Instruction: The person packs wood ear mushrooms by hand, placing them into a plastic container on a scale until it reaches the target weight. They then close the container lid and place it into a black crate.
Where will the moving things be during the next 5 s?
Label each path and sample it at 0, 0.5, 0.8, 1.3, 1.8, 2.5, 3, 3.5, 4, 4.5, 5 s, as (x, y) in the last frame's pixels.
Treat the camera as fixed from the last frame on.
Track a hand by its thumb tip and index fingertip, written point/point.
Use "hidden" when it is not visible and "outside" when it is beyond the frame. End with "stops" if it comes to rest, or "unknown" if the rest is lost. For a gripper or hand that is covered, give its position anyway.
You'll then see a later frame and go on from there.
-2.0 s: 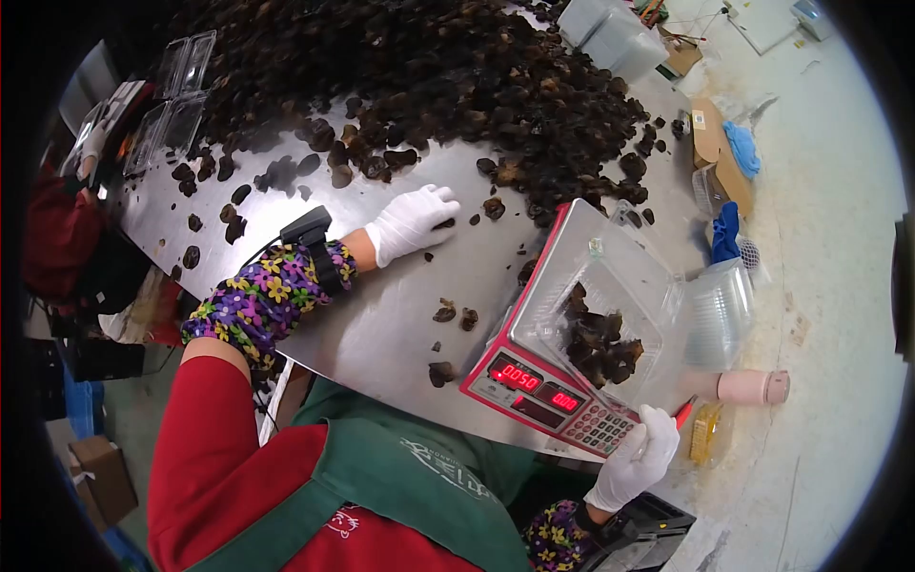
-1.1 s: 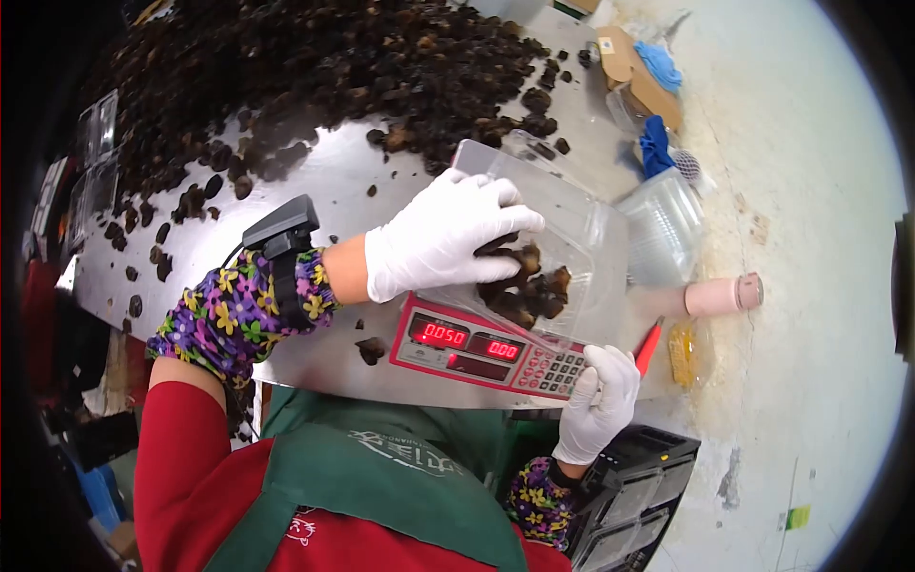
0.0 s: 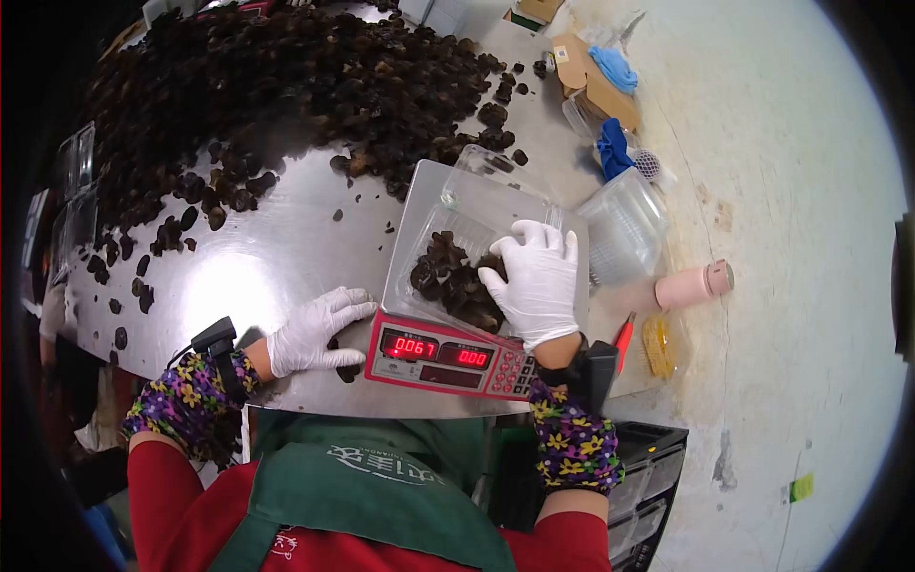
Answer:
wood ear mushroom piece: hidden (510, 299) (368, 385) hidden hidden hidden hidden hidden hidden hidden hidden
left hand: (361, 360)/(370, 305) (361, 339)/(361, 322) (328, 367)/(322, 320) (344, 343)/(346, 326) (252, 318)/(236, 304) (118, 361)/(111, 358) (147, 278)/(142, 244) (86, 255)/(69, 221) outside (335, 102)/(321, 104) (288, 230)/(288, 203)
right hand: (489, 269)/(498, 251) (511, 316)/(513, 286) (374, 398)/(370, 374) (350, 376)/(344, 355) (332, 400)/(317, 389) (309, 394)/(296, 385) (301, 380)/(289, 371) (289, 415)/(260, 360) (302, 383)/(279, 353) (310, 378)/(285, 356) (285, 366)/(267, 322)

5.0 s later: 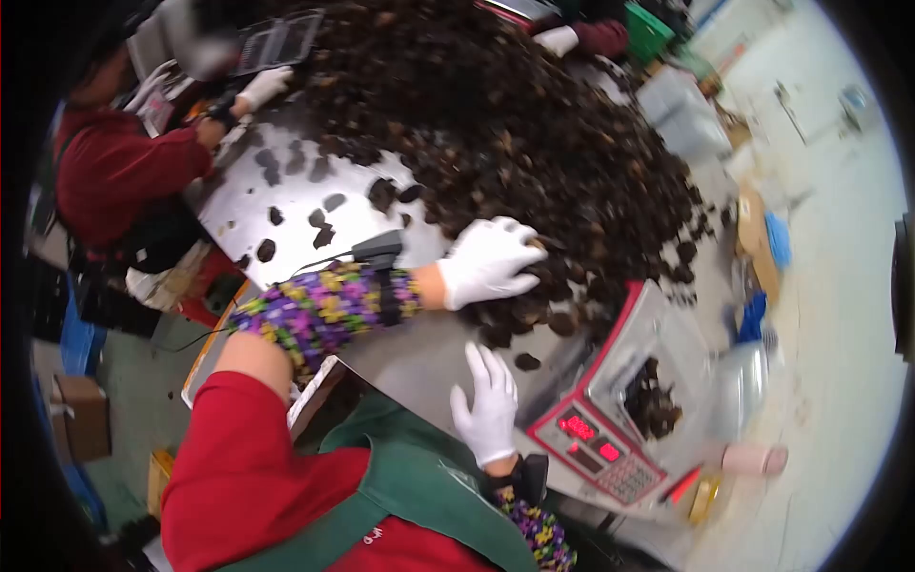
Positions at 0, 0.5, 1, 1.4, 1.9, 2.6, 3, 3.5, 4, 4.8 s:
left hand: (530, 279)/(539, 255) (386, 254)/(388, 212) (441, 308)/(450, 276) (474, 330)/(477, 322) (494, 231)/(485, 235) (279, 323)/(270, 303) (428, 346)/(444, 306) (408, 358)/(405, 316) (433, 365)/(438, 322) (426, 356)/(426, 339)
right hand: (459, 389)/(471, 347) (475, 409)/(484, 379) (486, 392)/(495, 364) (489, 386)/(500, 353) (478, 414)/(486, 384) (461, 413)/(461, 392) (479, 420)/(480, 399) (469, 380)/(476, 354) (480, 353)/(485, 326) (460, 334)/(460, 328)

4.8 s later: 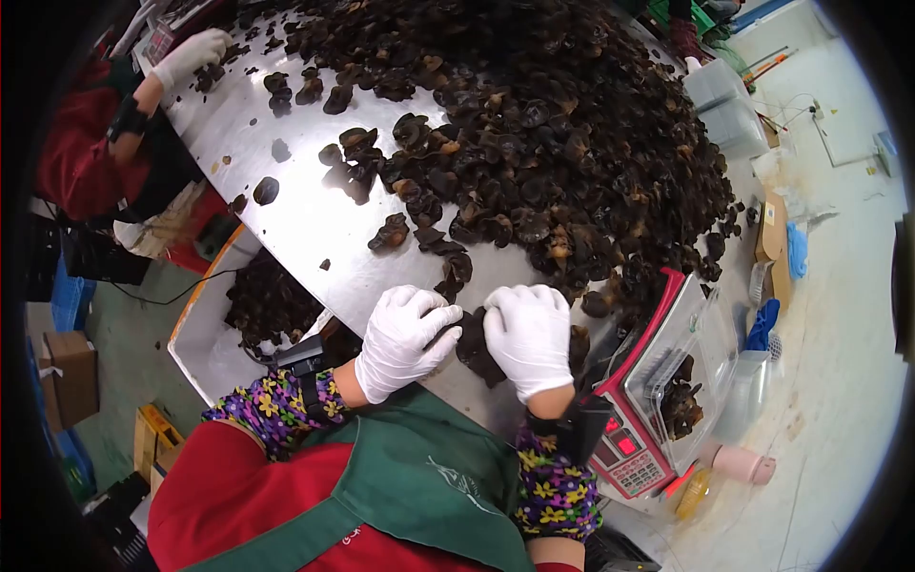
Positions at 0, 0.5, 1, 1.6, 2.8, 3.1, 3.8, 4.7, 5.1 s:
left hand: (453, 330)/(455, 311) (453, 331)/(454, 314) (453, 334)/(457, 316) (457, 310)/(459, 259) (489, 351)/(503, 291) (466, 355)/(479, 293) (440, 324)/(444, 289) (448, 328)/(449, 298) (448, 327)/(449, 295)
right hand: (494, 308)/(494, 300) (497, 270)/(498, 263) (483, 266)/(479, 228) (558, 338)/(584, 297) (531, 335)/(540, 309) (575, 321)/(587, 293) (555, 306)/(559, 307) (484, 263)/(487, 252) (475, 239)/(476, 238)

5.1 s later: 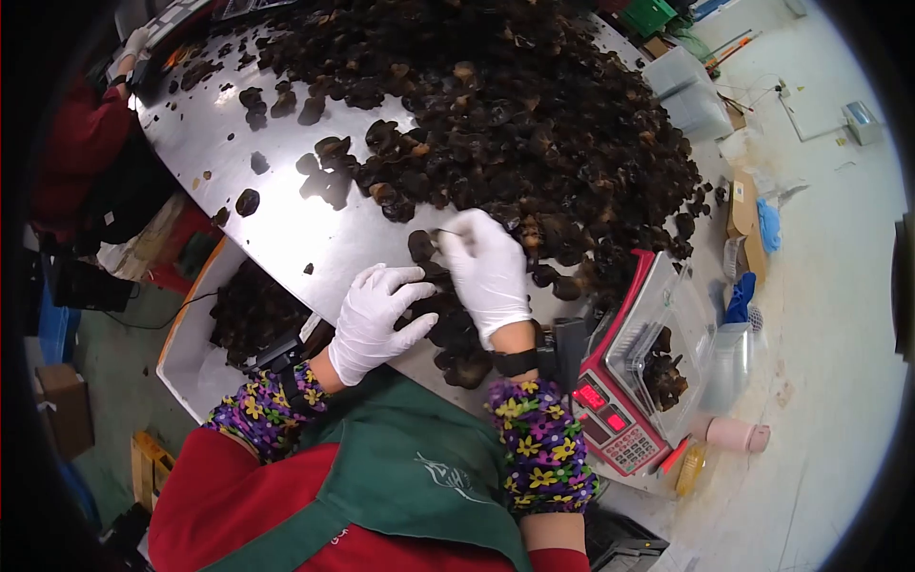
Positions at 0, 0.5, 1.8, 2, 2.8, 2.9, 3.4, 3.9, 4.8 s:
handful of wood ear mushrooms: (453, 326) (453, 326) (453, 326) (453, 326) (489, 317) (488, 318) (486, 311) (477, 308) (683, 381)
left hand: (430, 319)/(428, 288) (427, 315)/(425, 266) (371, 312)/(350, 254) (437, 299)/(420, 231) (497, 315)/(500, 261) (498, 321)/(510, 283) (507, 318)/(511, 298) (499, 295)/(500, 296) (732, 358)/(727, 356)
right hand: (449, 233)/(451, 232) (559, 280)/(577, 254) (466, 414)/(525, 370) (451, 415)/(521, 373) (445, 364)/(516, 309) (447, 356)/(521, 303) (429, 354)/(496, 299) (446, 345)/(491, 298) (667, 386)/(726, 355)

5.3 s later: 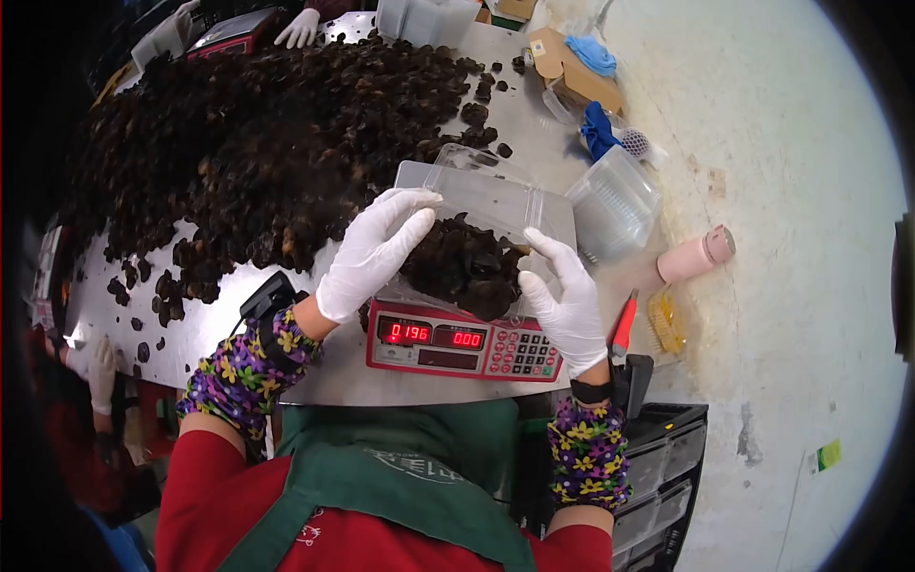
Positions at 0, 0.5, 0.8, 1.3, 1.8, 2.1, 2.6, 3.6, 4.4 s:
clear plastic clamshell container: (472, 246) (472, 246) (472, 246) (472, 246) (472, 246) (472, 246) (472, 246) (470, 271) (470, 273)
small clump of wood ear mushrooms: hidden hidden hidden hidden (424, 221) (339, 207) hidden hidden hidden
left hand: (426, 218)/(436, 202) (314, 243)/(324, 232) (317, 269)/(327, 255) (421, 238)/(433, 208) (418, 208)/(423, 211) (324, 195)/(330, 190) (345, 262)/(351, 248) (394, 284)/(394, 271) (394, 298)/(395, 278)
right hand: (515, 283)/(533, 230) (617, 284)/(618, 261) (632, 225)/(628, 209) (627, 180)/(623, 166) (553, 262)/(546, 252) (555, 261)/(545, 249) (572, 235)/(563, 223) (519, 327)/(516, 323) (517, 333)/(522, 333)

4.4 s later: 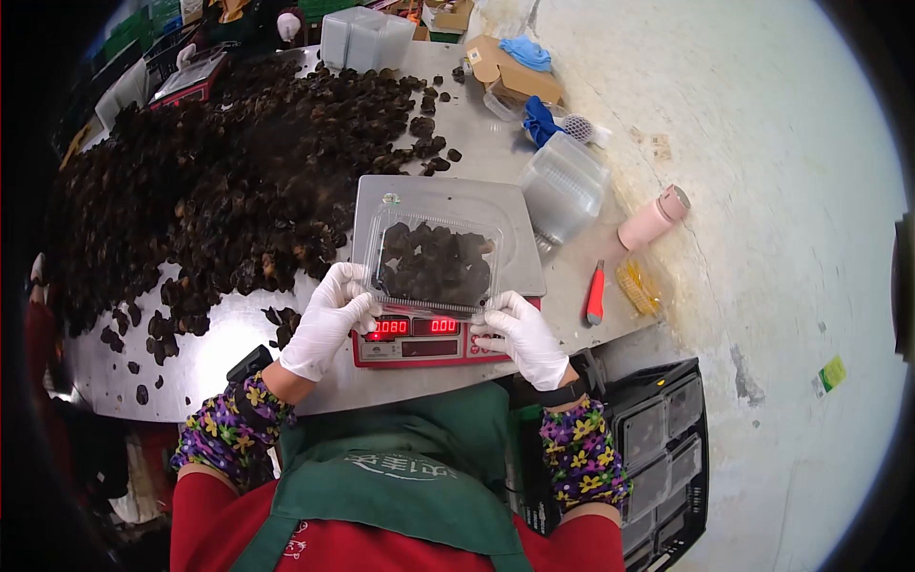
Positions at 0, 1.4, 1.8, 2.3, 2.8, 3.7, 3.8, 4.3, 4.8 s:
clear plastic clamshell container: (435, 262) (579, 346) (692, 510) (684, 493) hidden hidden hidden hidden hidden
clear plastic clamshell container: hidden hidden hidden hidden hidden (611, 161) (611, 141) (407, 246) (390, 239)
handful of wood ear mushrooms: (435, 263) (564, 338) (690, 511) (681, 492) hidden hidden hidden hidden hidden
left hand: (369, 294)/(368, 276) (502, 402)/(502, 375) (454, 372)/(458, 365) (385, 334)/(387, 334) (336, 331)/(341, 330) (287, 327)/(276, 301) (284, 334)/(275, 311) (279, 355)/(270, 335) (255, 358)/(250, 349)
right hand: (487, 310)/(492, 310) (566, 374)/(584, 340) (704, 518)/(707, 518) (706, 487)/(708, 494) (670, 249)/(672, 232) (596, 183)/(605, 188) (606, 164)/(616, 170) (434, 328)/(436, 308) (296, 360)/(290, 350)

